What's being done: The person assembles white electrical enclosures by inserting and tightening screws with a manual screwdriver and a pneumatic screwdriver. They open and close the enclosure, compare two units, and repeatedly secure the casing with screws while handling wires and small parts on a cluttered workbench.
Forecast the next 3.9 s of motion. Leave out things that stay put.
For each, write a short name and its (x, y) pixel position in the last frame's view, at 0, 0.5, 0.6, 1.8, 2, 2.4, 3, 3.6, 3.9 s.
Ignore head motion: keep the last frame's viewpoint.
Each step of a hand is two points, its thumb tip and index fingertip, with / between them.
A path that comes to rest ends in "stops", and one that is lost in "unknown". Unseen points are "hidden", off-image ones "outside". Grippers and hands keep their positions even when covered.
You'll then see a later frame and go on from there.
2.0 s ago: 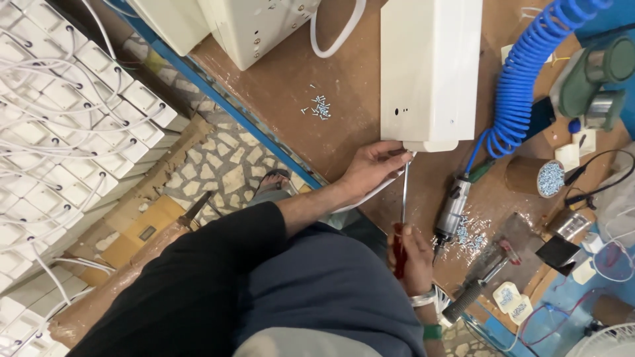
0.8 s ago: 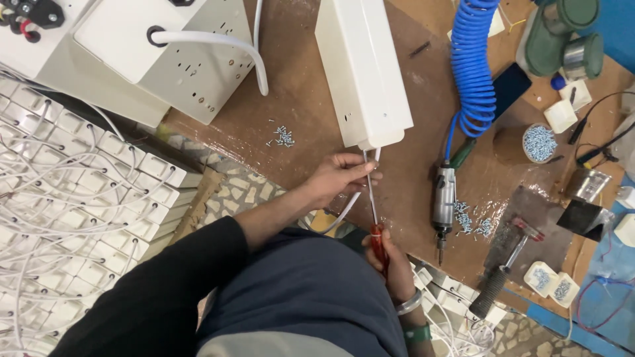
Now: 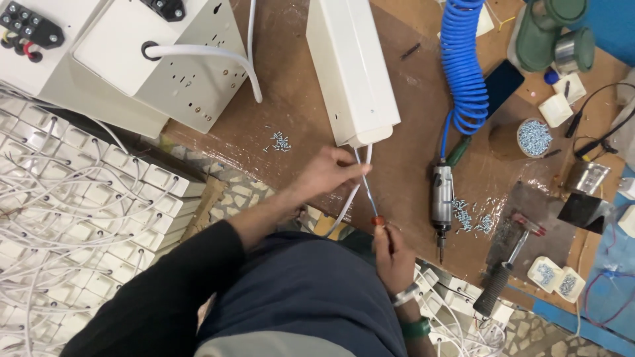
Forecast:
red-handled screwdriver: (377, 218) (367, 213) (372, 215) (369, 216) (370, 216) (383, 228) (390, 127) stops
left hand: (364, 169)/(360, 169) (383, 2)/outside (378, 3)/outside (368, 3)/outside (368, 1)/outside (366, 5)/outside (366, 3)/outside stops
right hand: (378, 230)/(380, 223) (381, 221)/(367, 232) (375, 226)/(370, 231) (381, 220)/(368, 225) (384, 219)/(368, 225) (384, 227)/(376, 233) (373, 131)/(360, 136) (376, 136)/(365, 136) (381, 150)/(385, 147)

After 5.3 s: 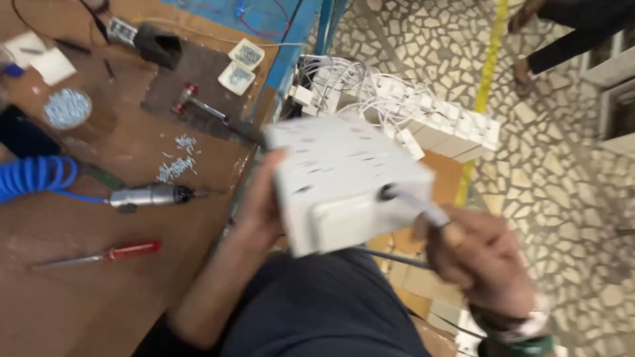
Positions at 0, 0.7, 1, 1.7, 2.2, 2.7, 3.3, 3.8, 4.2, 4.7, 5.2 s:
white enclosure with cable: (347, 180) (426, 189) (427, 189) (399, 158) hidden hidden hidden hidden hidden hidden hidden
red-headed hammer with black grip: (226, 119) (226, 119) (226, 119) (226, 119) (226, 119) (226, 119) (226, 119) (226, 119) (226, 119) (226, 119) (241, 93)
left hand: (276, 153)/(300, 153) (245, 192)/(253, 200) (229, 205)/(229, 215) (230, 222)/(225, 234) (208, 266)/(202, 264) unknown
right hand: (438, 233)/(410, 239) (460, 198)/(449, 202) (477, 197)/(470, 199) (450, 162)/(445, 164) (299, 95)/(293, 92) outside unknown

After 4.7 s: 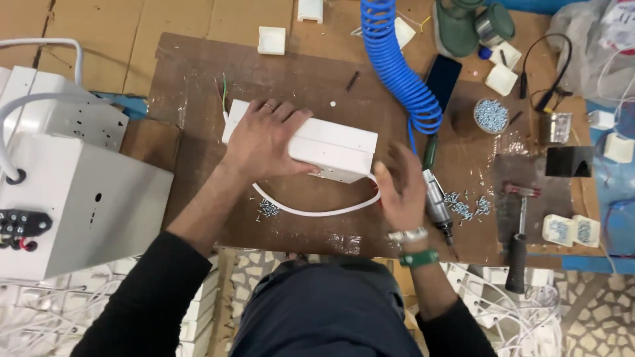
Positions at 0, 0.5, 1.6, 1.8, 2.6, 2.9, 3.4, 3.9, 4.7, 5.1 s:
white enclosure with cable: (301, 143) (303, 142) (307, 149) (307, 148) (319, 150) (308, 150) (298, 146) (328, 137) (325, 150) (321, 133)
red-headed hammer with black grip: (520, 235) (533, 247) (396, 212) (398, 211) (294, 72) (236, 74) (255, 40) (451, 96) (338, 89) (332, 73)
left hand: (314, 173)/(309, 115) (335, 176)/(329, 124) (345, 179)/(337, 128) (345, 176)/(338, 127) (339, 179)/(315, 124) (333, 179)/(308, 120) (326, 173)/(299, 120) (375, 174)/(353, 120) (360, 178)/(337, 133) (365, 164)/(341, 127)
right hand: (376, 174)/(395, 152) (525, 249)/(549, 247) (378, 206)/(377, 217) (380, 206)/(380, 219) (303, 88)/(278, 61) (264, 83)/(239, 72) (274, 64)/(270, 39) (453, 119)/(453, 107) (353, 107)/(342, 76) (349, 97)/(338, 59)

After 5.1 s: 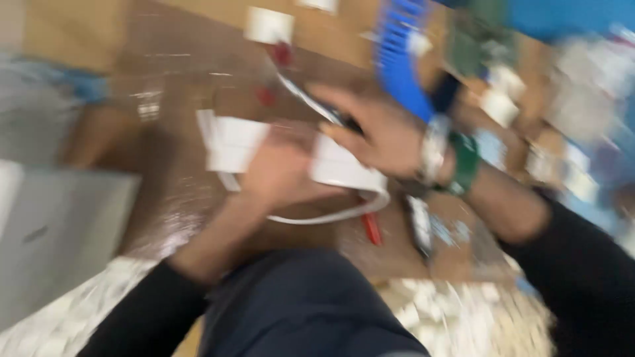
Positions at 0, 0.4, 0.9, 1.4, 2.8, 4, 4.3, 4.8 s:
white enclosure with cable: (296, 156) (283, 151) (266, 160) (294, 153) stops
red-headed hammer with black grip: (322, 109) (486, 255) (480, 251) stops
pneumatic screwdriver with blue coiled hose: (421, 226) (421, 226) (421, 226) (432, 202) (475, 197) (521, 180) (518, 174) (485, 159)
small silver screw: hidden hidden hidden hidden (340, 208) (373, 183) (375, 178) (368, 168)
left hand: (340, 188)/(316, 143) (337, 187)/(304, 134) (311, 191)/(292, 133) (208, 216)/(204, 206) (326, 210)/(336, 202) (363, 184)/(372, 175) (363, 182)/(372, 173) (369, 177)/(375, 137)
right hand: (334, 125)/(324, 80) (475, 254)/(476, 256) (414, 235)/(439, 222) (416, 218)/(416, 204) (451, 184)/(465, 161) (527, 169)/(534, 135) (530, 167)/(533, 137) (453, 146)/(472, 121)

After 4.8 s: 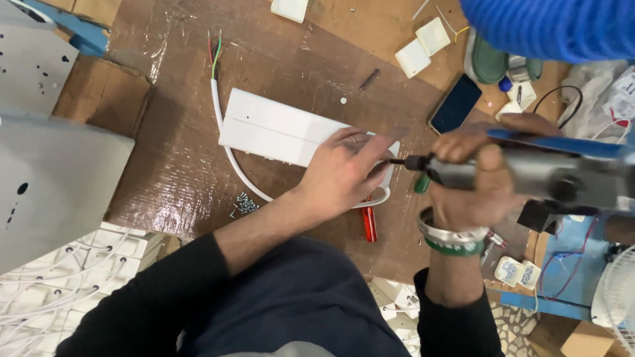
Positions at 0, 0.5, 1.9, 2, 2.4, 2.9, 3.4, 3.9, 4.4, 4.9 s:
pneumatic screwdriver with blue coiled hose: (521, 171) (494, 156) (493, 151) (492, 152) (486, 147) (439, 170) (426, 197) (417, 187) (372, 146) (370, 128)
left hand: (386, 170)/(401, 129) (382, 174)/(393, 119) (383, 166)/(387, 109) (381, 166)/(387, 109) (378, 167)/(384, 109) (193, 197)/(191, 186) (229, 203)/(223, 197) (233, 204)/(246, 192) (241, 184)/(254, 168) (249, 183)/(254, 168)
right hand: (488, 151)/(514, 126) (437, 143)/(452, 123) (441, 138)/(455, 115) (440, 139)/(456, 121) (431, 135)/(444, 118) (449, 152)/(442, 138) (388, 186)/(379, 171) (388, 179)/(378, 140) (327, 141)/(320, 105) (329, 125)/(316, 87)

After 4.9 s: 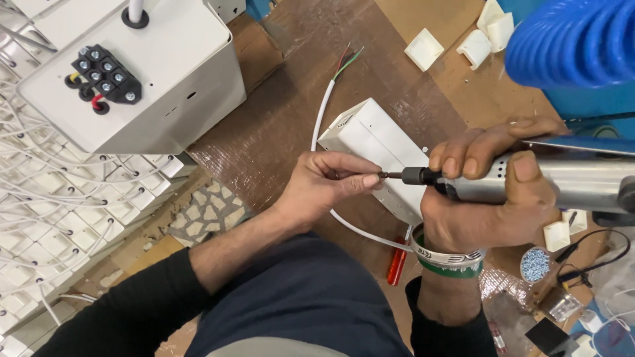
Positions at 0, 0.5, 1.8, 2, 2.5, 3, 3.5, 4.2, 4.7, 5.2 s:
white enclosure with cable: (389, 162) (389, 162) (389, 162) (389, 162) (389, 162) (413, 171) (405, 199) (418, 169) (417, 167) (428, 165)
pneumatic screwdriver with blue coiled hose: (551, 178) (500, 117) (480, 112) (481, 111) (468, 109) (593, 196) (456, 224) hidden hidden (450, 239)
small silver screw: (382, 175) (376, 129) (373, 125) (371, 124) (368, 122) hidden hidden hidden hidden hidden
left hand: (369, 180)/(375, 171) (376, 137)/(379, 93) (376, 133)/(364, 82) (374, 131)/(362, 80) (372, 130)/(362, 79) (375, 140)/(379, 94) (367, 167)/(362, 132) (367, 172)/(373, 107) (358, 162)/(379, 103) (361, 168)/(360, 122)
right hand: (524, 163)/(511, 134) (454, 104)/(469, 79) (424, 98)/(437, 80) (423, 98)/(441, 80) (415, 93)/(430, 82) (541, 187)/(557, 189) (447, 233)/(465, 222) (427, 221)/(450, 190) (414, 213)/(451, 190) (460, 232)/(477, 222)

